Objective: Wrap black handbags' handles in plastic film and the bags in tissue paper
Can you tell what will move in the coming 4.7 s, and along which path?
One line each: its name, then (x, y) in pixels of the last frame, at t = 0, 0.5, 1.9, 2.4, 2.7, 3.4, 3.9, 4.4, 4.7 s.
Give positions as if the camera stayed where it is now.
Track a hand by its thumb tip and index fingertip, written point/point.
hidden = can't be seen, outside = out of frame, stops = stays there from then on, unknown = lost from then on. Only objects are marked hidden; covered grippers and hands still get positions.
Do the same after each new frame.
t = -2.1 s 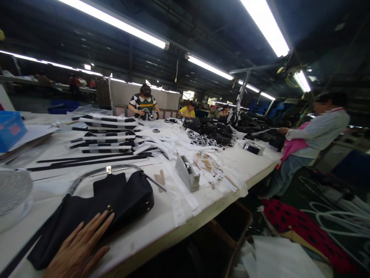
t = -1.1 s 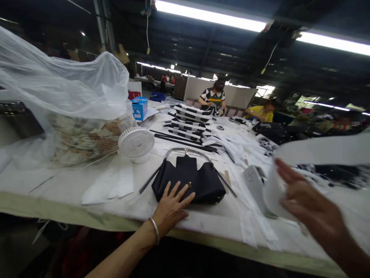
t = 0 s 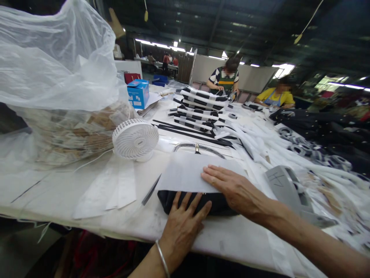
white tissue paper sheet: (197, 173) (201, 183) (206, 188) (204, 188) (205, 189) (202, 186) stops
left hand: (203, 222)/(212, 204) (195, 222)/(206, 213) (185, 207)/(190, 203) (193, 205)/(187, 208) (203, 199)/(207, 190) (206, 204)/(203, 190) (207, 211)/(206, 192) (197, 204)/(206, 202) (198, 207)/(207, 206)
right hand: (221, 187)/(202, 178) (208, 227)/(197, 193) (209, 241)/(200, 197) (211, 236)/(200, 196) (212, 238)/(200, 198) (214, 200)/(212, 195) (212, 199)/(206, 192) (211, 202)/(204, 189) (213, 205)/(204, 192)

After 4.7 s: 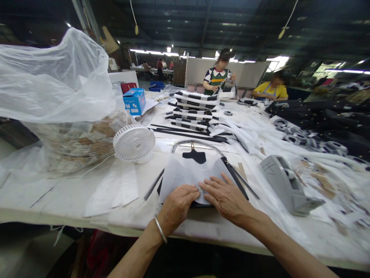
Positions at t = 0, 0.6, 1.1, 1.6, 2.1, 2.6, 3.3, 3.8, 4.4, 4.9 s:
left hand: (193, 198)/(202, 196) (196, 193)/(197, 199) (198, 197)/(202, 197) (197, 197)/(201, 199) (206, 207)/(207, 193) (212, 217)/(208, 193) (203, 193)/(205, 195) (198, 180)/(200, 172) (195, 172)/(190, 170) (185, 165)/(186, 163)
right hand: (207, 195)/(199, 185) (205, 197)/(198, 190) (202, 198)/(198, 189) (204, 197)/(200, 192) (209, 191)/(200, 181) (186, 156)/(187, 158) (192, 161)/(193, 165) (197, 162)/(198, 165) (197, 165)/(201, 167) (200, 162)/(201, 162)

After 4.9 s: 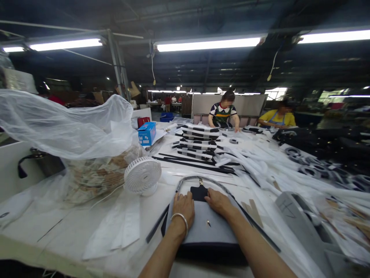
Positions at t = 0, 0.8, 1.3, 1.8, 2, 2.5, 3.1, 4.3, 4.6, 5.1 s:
black handbag with gold clasp: (206, 225) (207, 226) (207, 227) (208, 228) (208, 227) (210, 226) (208, 229) (208, 233) stops
white tissue paper sheet: (206, 220) (206, 224) (206, 225) (207, 225) (207, 223) (208, 223) (206, 227) (204, 232) stops
left hand: (191, 200)/(191, 198) (200, 205)/(197, 207) (199, 204)/(196, 207) (198, 200)/(193, 204) (198, 199)/(193, 204) (198, 201)/(194, 203) (188, 201)/(192, 197) (187, 200)/(192, 199) (187, 200)/(193, 199) (196, 208)/(200, 206)
right hand: (207, 197)/(208, 197) (203, 196)/(206, 200) (202, 197)/(206, 201) (201, 196)/(208, 206) (202, 194)/(209, 204) (202, 194)/(205, 184) (202, 197)/(203, 197) (212, 230)/(209, 234) (208, 233)/(207, 232) (209, 240)/(206, 236)

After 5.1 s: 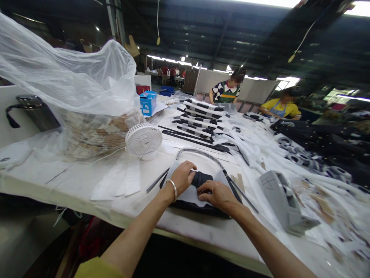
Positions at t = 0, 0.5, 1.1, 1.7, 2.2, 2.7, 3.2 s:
white tissue paper sheet: (195, 191) (195, 189) (193, 189) (193, 189) (194, 190) (195, 189) (202, 182)
left hand: (192, 173)/(196, 171) (201, 208)/(203, 202) (200, 211)/(203, 201) (203, 220)/(204, 206) (202, 221)/(206, 205) (199, 218)/(205, 202) (200, 200)/(213, 195)
right hand: (200, 196)/(198, 193) (202, 194)/(198, 195) (201, 195)/(199, 199) (203, 200)/(198, 199) (203, 195)/(204, 202) (201, 194)/(204, 198) (233, 190)/(225, 188)

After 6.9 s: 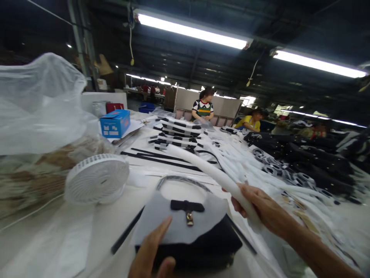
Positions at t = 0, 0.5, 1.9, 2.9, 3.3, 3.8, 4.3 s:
black handbag with gold clasp: hidden (187, 268) (188, 233) (188, 229) (188, 234) (189, 233) (192, 238)
white tissue paper sheet: hidden (182, 239) (184, 223) (186, 225) (187, 232) (188, 230) (191, 235)
white foam tube: (217, 175) outside (196, 268) hidden hidden hidden hidden
right hand: (239, 186)/(234, 204) outside (204, 267)/(195, 233) (205, 251)/(189, 243) (205, 256)/(191, 247) (200, 260)/(191, 240) (204, 263)/(190, 247)

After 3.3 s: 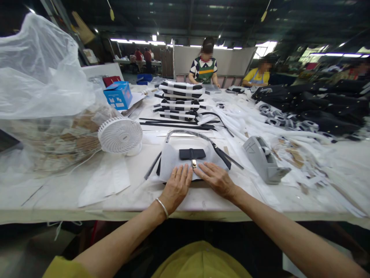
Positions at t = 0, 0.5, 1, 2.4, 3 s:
left hand: (185, 181)/(193, 170) (187, 176)/(192, 169) (186, 178)/(192, 171) (175, 181)/(176, 165) (188, 181)/(193, 171)

